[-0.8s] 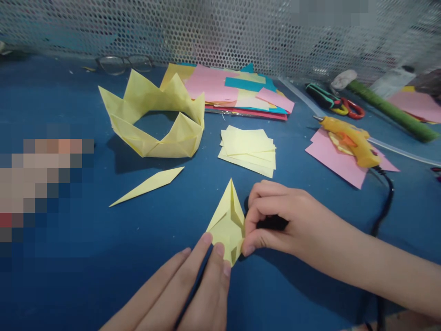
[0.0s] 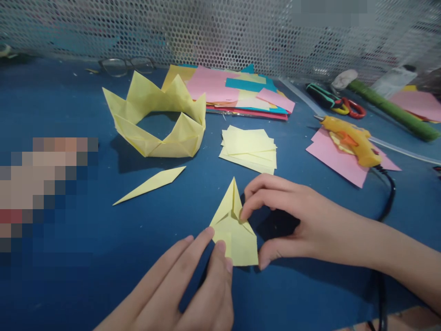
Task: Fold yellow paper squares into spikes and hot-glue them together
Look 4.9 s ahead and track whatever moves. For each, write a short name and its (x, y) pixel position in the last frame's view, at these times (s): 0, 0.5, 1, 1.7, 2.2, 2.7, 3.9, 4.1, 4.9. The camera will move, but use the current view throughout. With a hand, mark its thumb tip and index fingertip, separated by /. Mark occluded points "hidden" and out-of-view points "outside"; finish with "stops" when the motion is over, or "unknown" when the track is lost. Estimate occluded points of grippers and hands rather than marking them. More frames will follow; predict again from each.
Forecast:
left hand: (206, 302)/(230, 267) (242, 299)/(240, 267) (217, 284)/(227, 266) (211, 291)/(226, 272) (212, 314)/(228, 269) (220, 309)/(233, 267) (202, 291)/(234, 253) (205, 291)/(235, 250) (207, 296)/(231, 251)
right hand: (254, 269)/(246, 225) (255, 267)/(261, 243) (258, 261)/(266, 251) (265, 270)/(267, 250) (239, 240)/(247, 238) (239, 236)/(253, 236) (256, 233)/(243, 235) (259, 236)/(241, 241) (252, 241)/(237, 239)

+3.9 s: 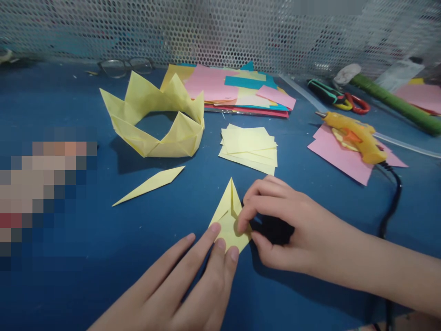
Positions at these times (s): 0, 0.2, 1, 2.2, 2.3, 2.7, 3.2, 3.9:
partly folded yellow paper square: (230, 222) (230, 222) (229, 223) (227, 222) (229, 222) (227, 222) (229, 222) (236, 238)
left hand: (199, 294)/(233, 254) (203, 294)/(234, 251) (205, 298)/(230, 251) (222, 279)/(229, 253) (222, 274)/(228, 253) (209, 267)/(227, 251) (222, 281)/(230, 252) (214, 317)/(226, 277)
right hand: (255, 233)/(242, 236) (259, 236)/(240, 241) (251, 242)/(236, 239) (248, 251)/(232, 243) (250, 250)/(235, 245) (255, 239)/(233, 243) (256, 241)/(242, 244) (241, 255)/(249, 255)

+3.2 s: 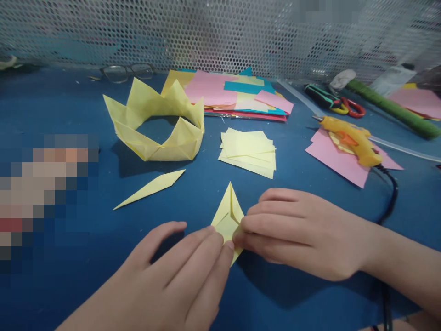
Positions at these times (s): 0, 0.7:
partly folded yellow paper square: (229, 224) (235, 241)
left hand: (222, 282)/(230, 254) (215, 318)/(226, 280)
right hand: (254, 243)/(241, 246) (240, 257)/(248, 257)

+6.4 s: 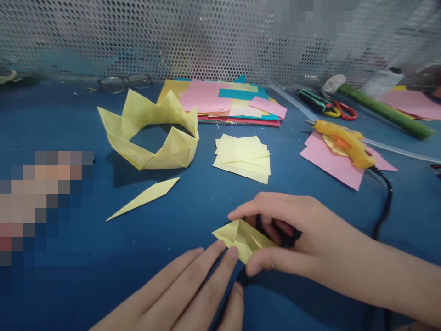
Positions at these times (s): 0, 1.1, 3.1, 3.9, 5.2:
partly folded yellow paper square: (244, 241) (257, 260) stops
left hand: (209, 315)/(238, 286) (214, 297)/(235, 282) unknown
right hand: (238, 265)/(230, 227) (234, 229)/(232, 237) (250, 242)/(238, 252) (259, 253)/(270, 267) (263, 244)/(252, 253)

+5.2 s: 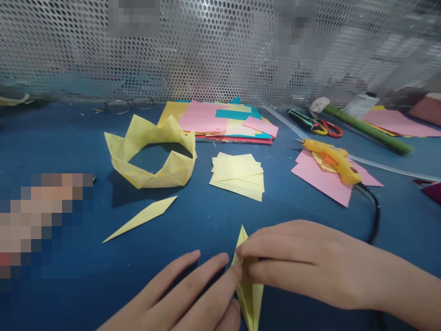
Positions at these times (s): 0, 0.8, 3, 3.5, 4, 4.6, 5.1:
partly folded yellow paper square: (249, 285) (235, 251) (230, 263) (228, 268) (224, 265) stops
right hand: (253, 267)/(245, 275) (245, 268)/(246, 272) (247, 268)/(253, 285) (236, 273)/(249, 291) (233, 268)/(241, 278) (225, 271)/(243, 277) (225, 266)/(244, 275)

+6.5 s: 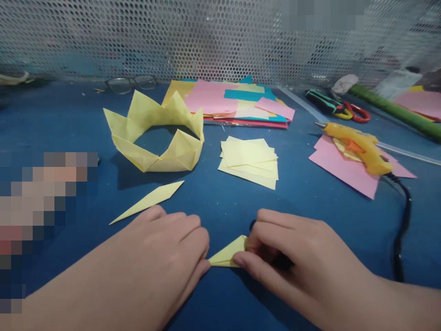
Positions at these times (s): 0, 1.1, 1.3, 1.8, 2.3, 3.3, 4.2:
left hand: (198, 249)/(193, 271) (212, 249)/(212, 266) (214, 243)/(214, 258) (219, 246)/(209, 257) (217, 255)/(199, 260) (210, 254)/(223, 266) (214, 250)/(214, 263)
right hand: (240, 251)/(258, 267) (239, 252)/(258, 272) (237, 255)/(258, 274) (240, 252)/(256, 269) (248, 254)/(262, 258) (247, 258)/(236, 268) (246, 257)/(238, 256)

